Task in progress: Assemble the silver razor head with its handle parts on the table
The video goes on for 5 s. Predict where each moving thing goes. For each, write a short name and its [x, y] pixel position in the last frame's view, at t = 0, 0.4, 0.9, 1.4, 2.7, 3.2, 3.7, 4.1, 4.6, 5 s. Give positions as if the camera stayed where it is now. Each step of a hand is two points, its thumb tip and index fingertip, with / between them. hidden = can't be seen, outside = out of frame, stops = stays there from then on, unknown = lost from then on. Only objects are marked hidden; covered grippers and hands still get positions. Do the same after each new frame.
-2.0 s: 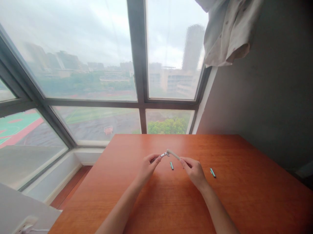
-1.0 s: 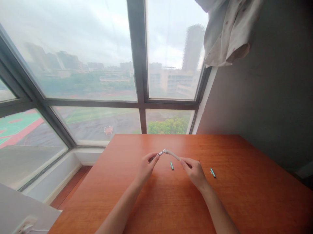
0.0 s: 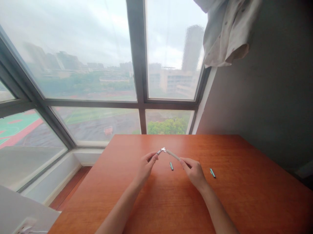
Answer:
silver razor handle: [157, 154] [159, 155] [158, 154] [161, 155] [163, 160] stops
left hand: [158, 156]/[160, 157] [160, 156]/[162, 157] [159, 155]/[161, 156] [160, 157]/[164, 154] [164, 158]/[165, 157] stops

